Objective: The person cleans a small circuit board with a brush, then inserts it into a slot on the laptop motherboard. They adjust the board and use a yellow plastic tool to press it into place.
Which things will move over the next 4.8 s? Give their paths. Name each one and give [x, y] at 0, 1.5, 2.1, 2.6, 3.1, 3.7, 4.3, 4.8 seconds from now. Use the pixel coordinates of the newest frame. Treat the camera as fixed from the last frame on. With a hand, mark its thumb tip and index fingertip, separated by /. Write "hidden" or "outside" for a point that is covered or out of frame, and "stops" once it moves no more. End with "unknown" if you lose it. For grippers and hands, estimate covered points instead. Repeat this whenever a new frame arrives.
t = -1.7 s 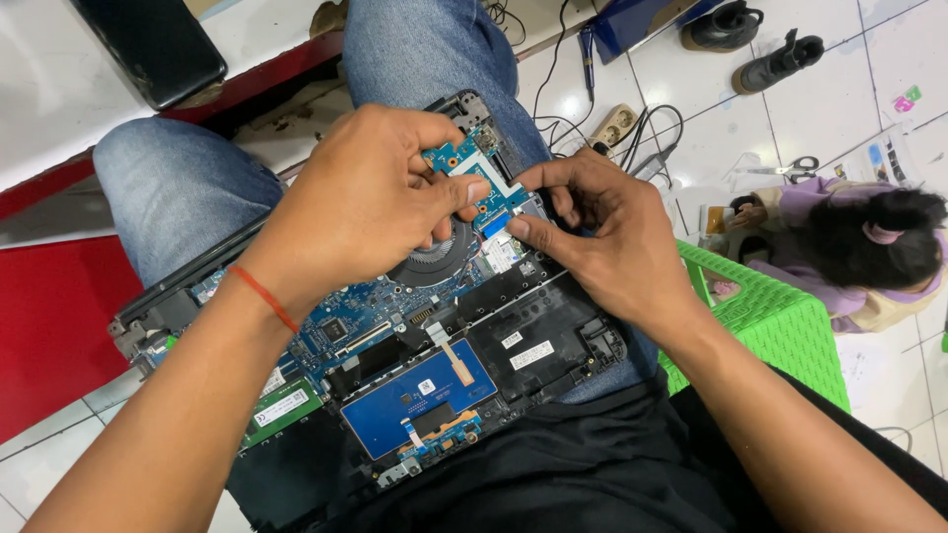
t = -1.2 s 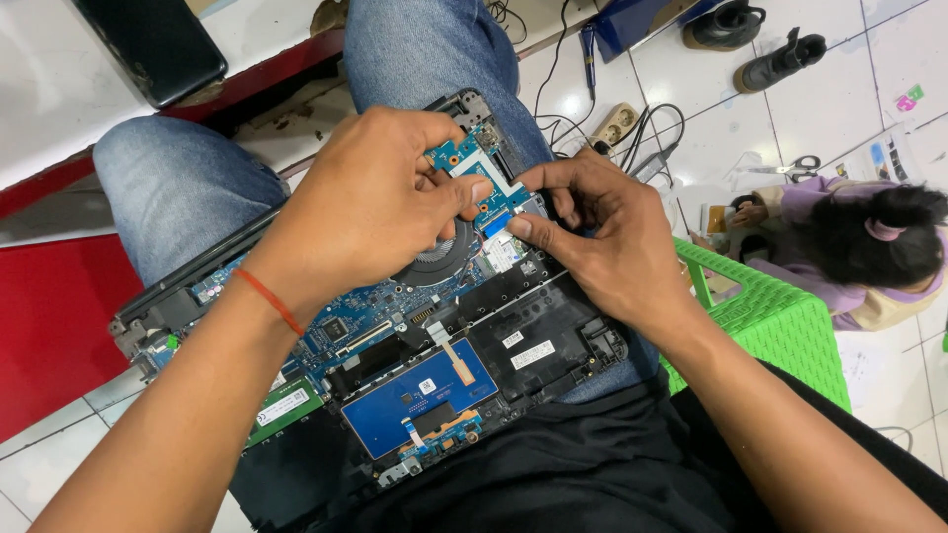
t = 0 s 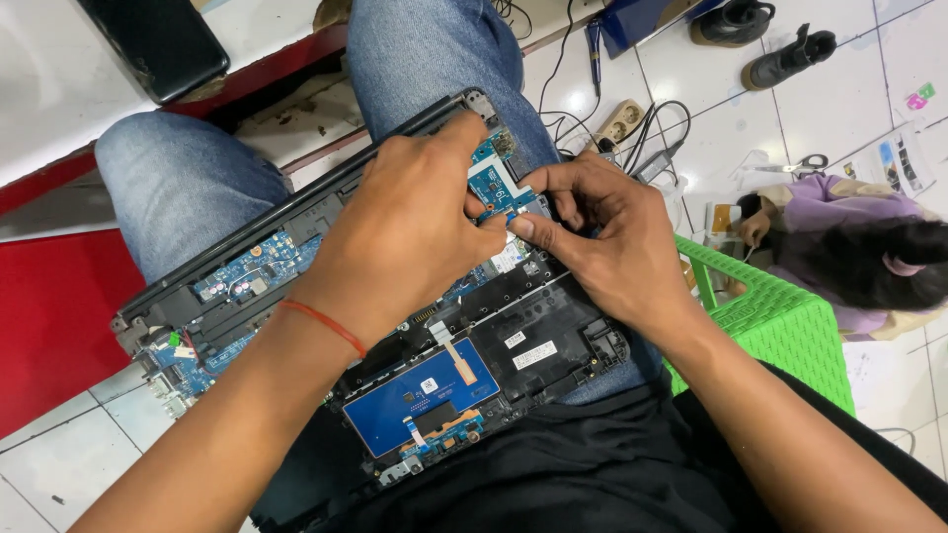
small blue circuit board: [498, 181] [484, 168] stops
left hand: [497, 223]/[473, 182] [561, 125]/[536, 120] unknown
right hand: [512, 220]/[523, 191] [556, 178]/[562, 155] [547, 167]/[557, 148] [535, 170]/[541, 152] [530, 183]/[527, 155] [528, 191]/[523, 164] [527, 187]/[523, 149] [520, 191]/[517, 141]

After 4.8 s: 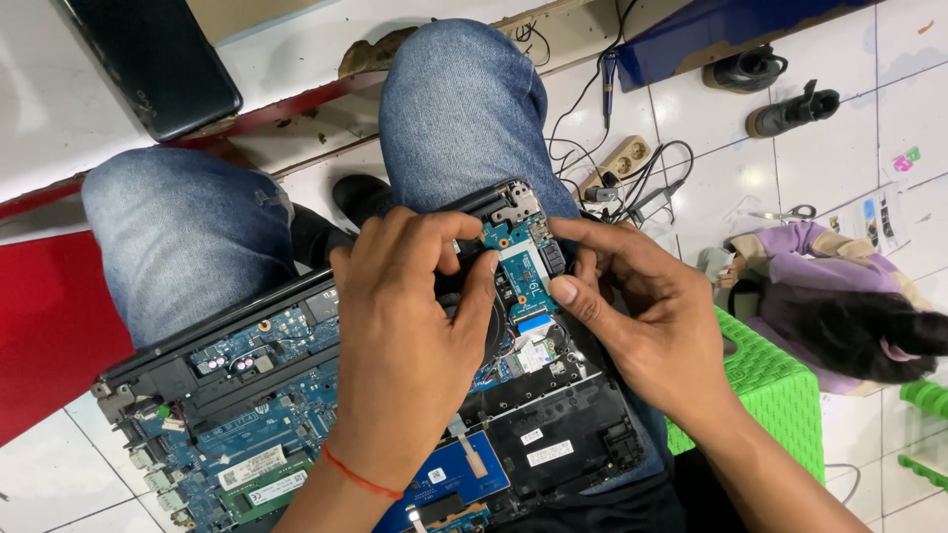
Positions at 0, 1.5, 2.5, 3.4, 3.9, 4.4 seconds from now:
yellow-handled screwdriver: hidden hidden hidden hidden [447, 221] [516, 204]
left hand: [493, 259]/[478, 242] [487, 248]/[478, 245] [492, 240]/[480, 210] unknown
right hand: [554, 285]/[554, 228] [527, 275]/[538, 229] [522, 246]/[532, 216] [517, 249]/[525, 213] [506, 259]/[517, 220] [505, 257]/[530, 225]

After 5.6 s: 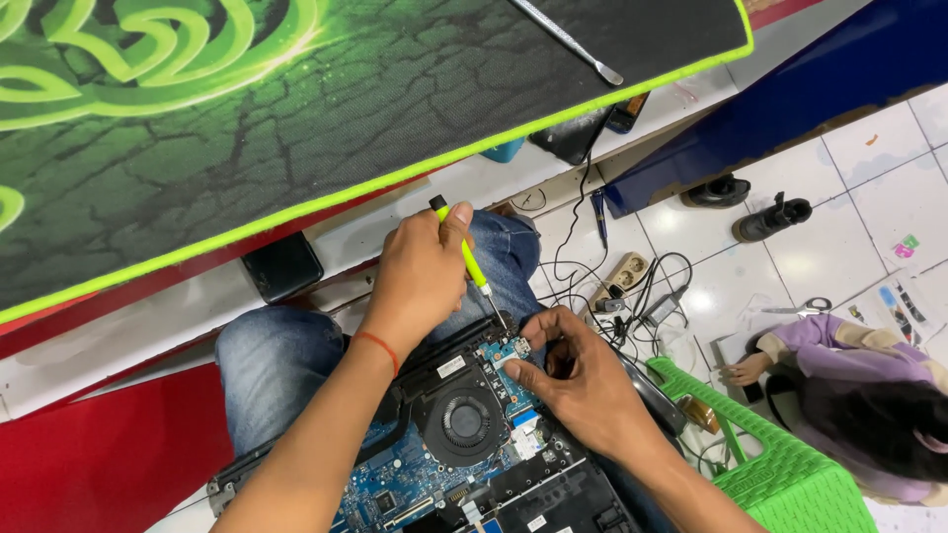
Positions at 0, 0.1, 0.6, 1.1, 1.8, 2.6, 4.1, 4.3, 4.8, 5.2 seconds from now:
yellow-handled screwdriver: [470, 262] [478, 264] [447, 353] [464, 357] [463, 358] [464, 360] [457, 352] [459, 352] [442, 378] [447, 339]
left hand: [465, 203]/[469, 254] [475, 207]/[469, 256] [480, 342]/[456, 357] [489, 358]/[471, 344] [490, 358]/[473, 343] [495, 359]/[479, 340] [496, 348]/[461, 369] [501, 348]/[459, 363] [456, 379]/[460, 348] [469, 428]/[494, 355]
right hand: [507, 362]/[526, 345] [507, 362]/[527, 346] [515, 357]/[526, 346] [510, 354]/[526, 350] [521, 364]/[523, 343] [525, 365]/[530, 346] [535, 403]/[533, 343] [532, 407]/[521, 341] [534, 401]/[524, 339] [529, 394]/[522, 340]

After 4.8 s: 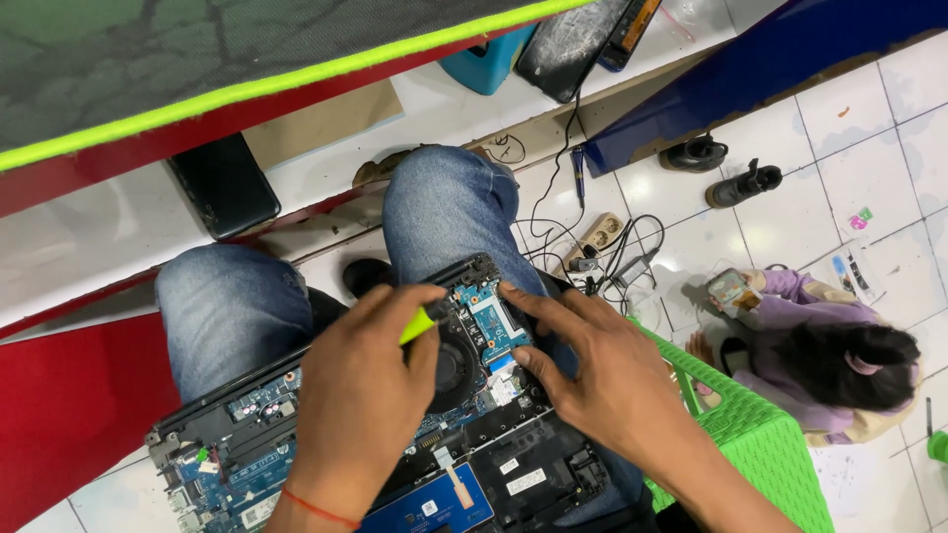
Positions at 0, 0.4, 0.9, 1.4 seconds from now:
small blue circuit board: [496, 317] [491, 313] [493, 312] [517, 341]
yellow-handled screwdriver: [416, 326] [423, 284] [430, 235] [477, 258]
left hand: [432, 327]/[437, 294] [444, 379]/[472, 305] [478, 264]/[438, 233] [516, 308]/[483, 289]
right hand: [515, 351]/[505, 288] [509, 344]/[504, 288] [508, 323]/[514, 296] [527, 346]/[525, 312]

